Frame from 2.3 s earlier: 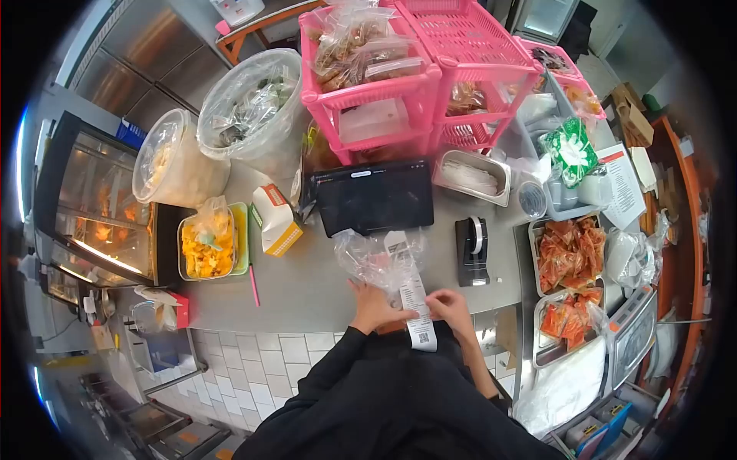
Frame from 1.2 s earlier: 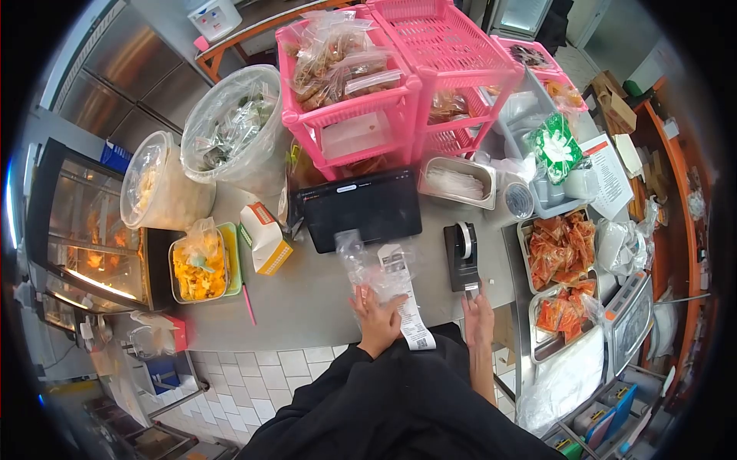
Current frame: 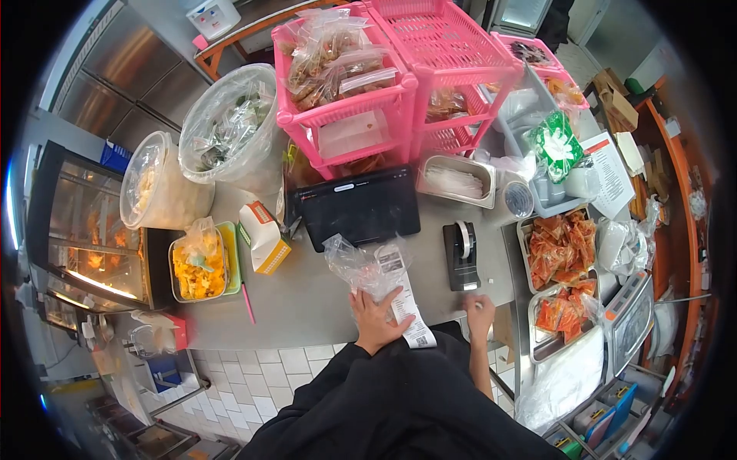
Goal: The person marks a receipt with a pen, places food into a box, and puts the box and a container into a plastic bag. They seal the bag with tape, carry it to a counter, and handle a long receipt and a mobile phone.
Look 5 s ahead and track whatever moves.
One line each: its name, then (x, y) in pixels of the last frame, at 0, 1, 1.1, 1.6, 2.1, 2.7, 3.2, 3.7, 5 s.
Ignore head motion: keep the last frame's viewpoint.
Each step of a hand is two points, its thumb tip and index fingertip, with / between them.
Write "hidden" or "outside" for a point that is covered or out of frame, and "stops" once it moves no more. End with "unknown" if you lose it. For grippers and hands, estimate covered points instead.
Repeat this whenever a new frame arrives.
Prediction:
clear plastic bag holding an orange box: (371, 279) (402, 315) (449, 322) (622, 328) hidden hidden hidden hidden (609, 361)
long white receipt: (403, 297) (412, 271) (460, 272) hidden hidden hidden hidden hidden hidden
long white receipt: (147, 319) (147, 319) (147, 319) (147, 319) (147, 319) (147, 319) (157, 314) (182, 307) hidden
red and white food box: (168, 333) (168, 333) (168, 333) (168, 333) (168, 333) (182, 320) (189, 317) (200, 321) (242, 314)
clear clamshell container with wrapped rice: hidden hidden hidden hidden (145, 377) (171, 330) (197, 315) (258, 314) (258, 314)
pink pen: (248, 304) (248, 304) (248, 304) (248, 304) (248, 304) hidden hidden hidden (368, 300)
left hand: (410, 315)/(400, 291) (402, 345)/(402, 329) (401, 359)/(400, 341) (487, 349)/(480, 330) (269, 354)/(263, 351) (157, 339)/(163, 340) (176, 348)/(177, 344) (184, 347)/(189, 345) unknown
right hand: (468, 295)/(468, 301) (404, 321)/(406, 293) (442, 330)/(455, 302) (642, 333)/(641, 330) (466, 329)/(481, 316) (247, 306)/(239, 294) (155, 313)/(146, 300) (192, 308)/(185, 301) (347, 287)/(346, 288)

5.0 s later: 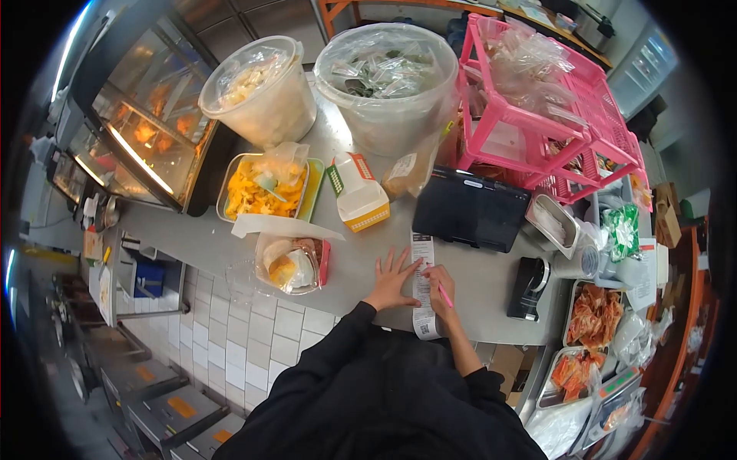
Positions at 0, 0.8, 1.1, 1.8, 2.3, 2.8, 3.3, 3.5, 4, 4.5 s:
red and white food box: (294, 260) (294, 260) (294, 260) (294, 260) (294, 260) (294, 260) (296, 259) (291, 257) (269, 242) (288, 254)
clear clamshell container with wrapped rice: (289, 270) (289, 270) (289, 270) (289, 270) (289, 270) (398, 284) (376, 277) stops
pink pen: (444, 296) (449, 301) (448, 306) (444, 319) (424, 280) stops
small packet of orange sauce: (281, 270) (281, 270) (281, 270) (281, 270) (281, 270) (281, 270) (281, 270) (281, 270) (281, 270) (387, 275)
right hand: (430, 276)/(426, 276) (436, 283)/(431, 295) (435, 287)/(433, 299) (429, 299)/(429, 309) (320, 272)/(330, 269) (389, 281)/(390, 284) (396, 108)/(393, 85) (388, 105)/(400, 90) (332, 123)/(316, 113) (379, 248)/(385, 243)

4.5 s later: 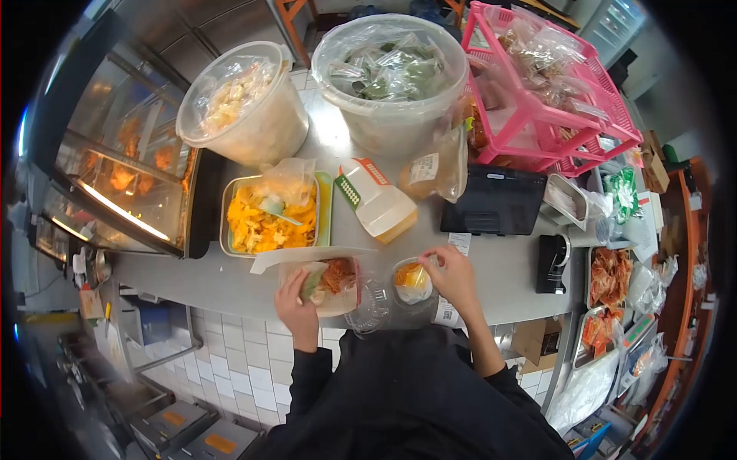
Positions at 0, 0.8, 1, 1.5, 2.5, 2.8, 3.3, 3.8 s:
red and white food box: (321, 283) (321, 287) (324, 287) (323, 283) (299, 304) (272, 302) (257, 290) (254, 287)
pink pen: (458, 277) (458, 277) (458, 277) (481, 265) hidden hidden (516, 277) (516, 277)
small packet of orange sauce: (411, 275) (299, 277) (299, 277) (299, 277) (299, 277) (299, 277) hidden hidden
left hand: (306, 295)/(304, 271) (293, 281)/(284, 274) (289, 261)/(276, 252) (298, 263)/(293, 252) (278, 343)/(273, 330) (262, 340)/(254, 329) (227, 292)/(231, 282) (222, 284)/(229, 272)
right hand: (423, 260)/(426, 253) (376, 103)/(387, 90) (449, 186)/(453, 180) (483, 277)/(488, 270) (348, 86)/(336, 71) (284, 280)/(267, 232) (279, 289)/(271, 273) (269, 286)/(273, 274)

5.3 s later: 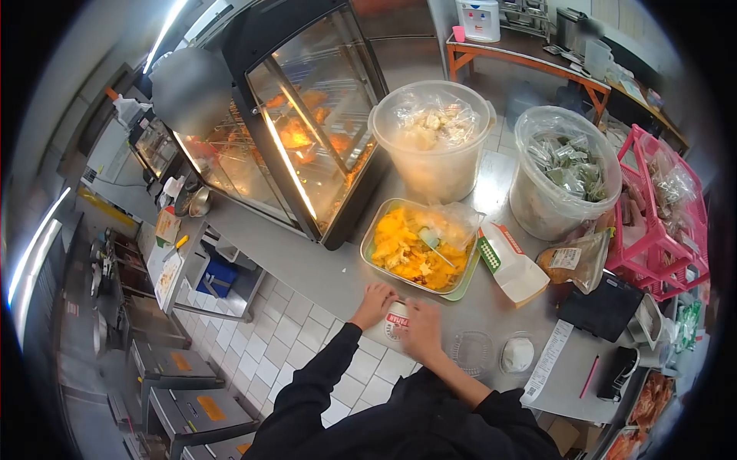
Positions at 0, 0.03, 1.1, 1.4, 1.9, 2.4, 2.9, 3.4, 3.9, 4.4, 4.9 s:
red and white food box: (395, 322) (393, 322) (572, 394) (574, 396) (566, 398) (571, 397) (569, 398) (562, 398) (571, 387) stops
clear clamshell container with wrapped rice: (516, 354) (516, 354) (516, 354) (516, 354) (516, 354) (516, 354) (516, 354) (516, 354) (516, 354) (486, 358) (488, 366)
left hand: (396, 296)/(392, 296) (397, 295)/(393, 295) (591, 382)/(591, 379) (591, 385)/(592, 383) (591, 390)/(592, 387) (591, 392)/(591, 389) (589, 393)/(590, 390) (590, 390)/(588, 388) (465, 341)/(460, 326) (495, 344)/(496, 319) (516, 356)/(501, 349)
right hand: (407, 319)/(416, 305) (403, 325)/(410, 305) (618, 391)/(623, 392) (609, 409)/(605, 407) (573, 402)/(565, 415) (620, 391)/(616, 391) (602, 408)/(597, 409) (568, 405)/(563, 414) (544, 374)/(560, 351) (506, 364)/(511, 350) (615, 386)/(619, 390)

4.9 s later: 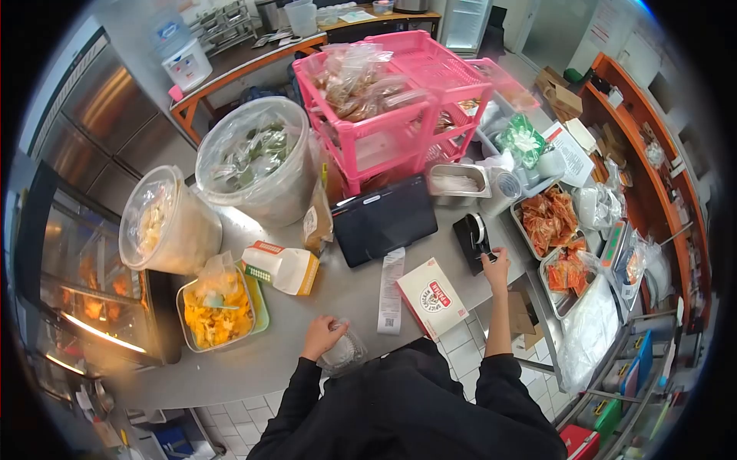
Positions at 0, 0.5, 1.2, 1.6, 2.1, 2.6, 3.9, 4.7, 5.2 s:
red and white food box: (433, 298) (433, 298) (433, 298) (433, 298) (431, 298) (422, 311) (418, 315) stops
clear clamshell container with wrapped rice: (339, 348) (341, 349) (328, 360) (326, 364) (331, 336) stops
left hand: (348, 325)/(335, 328) (344, 328)/(335, 332) (325, 344)/(321, 347) (318, 347)/(314, 350) (305, 313)/(296, 309) (438, 286)/(440, 268) (425, 303)/(424, 292) (441, 279)/(443, 276) (431, 298)/(426, 289)
right hand: (484, 254)/(493, 251) (497, 273)/(492, 273) (337, 353)/(354, 355) (342, 347)/(352, 364) (454, 268)/(457, 266) (443, 278)/(445, 282) (441, 287)/(444, 292) (500, 262)/(507, 256) (438, 282)/(442, 275)

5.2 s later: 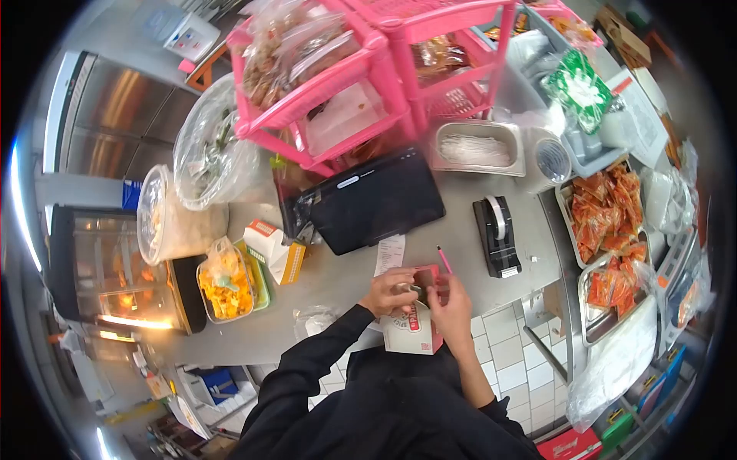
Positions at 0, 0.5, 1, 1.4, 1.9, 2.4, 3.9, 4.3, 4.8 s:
red and white food box: (411, 315) (407, 327) (411, 325) (417, 328) (419, 336) (419, 338) (420, 329) (420, 313) (420, 316)
left hand: (415, 310)/(414, 296) (389, 321)/(391, 302) (392, 321)/(406, 300) (394, 336)/(415, 308) (394, 346)/(413, 320) (393, 349)/(413, 323) (400, 330)/(401, 313) (439, 283)/(444, 279) (443, 294)/(443, 290)
right hand: (429, 290)/(438, 281) (412, 306)/(427, 297) (423, 305)/(427, 297) (432, 306)/(439, 297) (426, 333)/(431, 330) (431, 347)/(434, 346) (429, 327)/(442, 297) (513, 275)/(523, 266) (514, 282)/(511, 284)

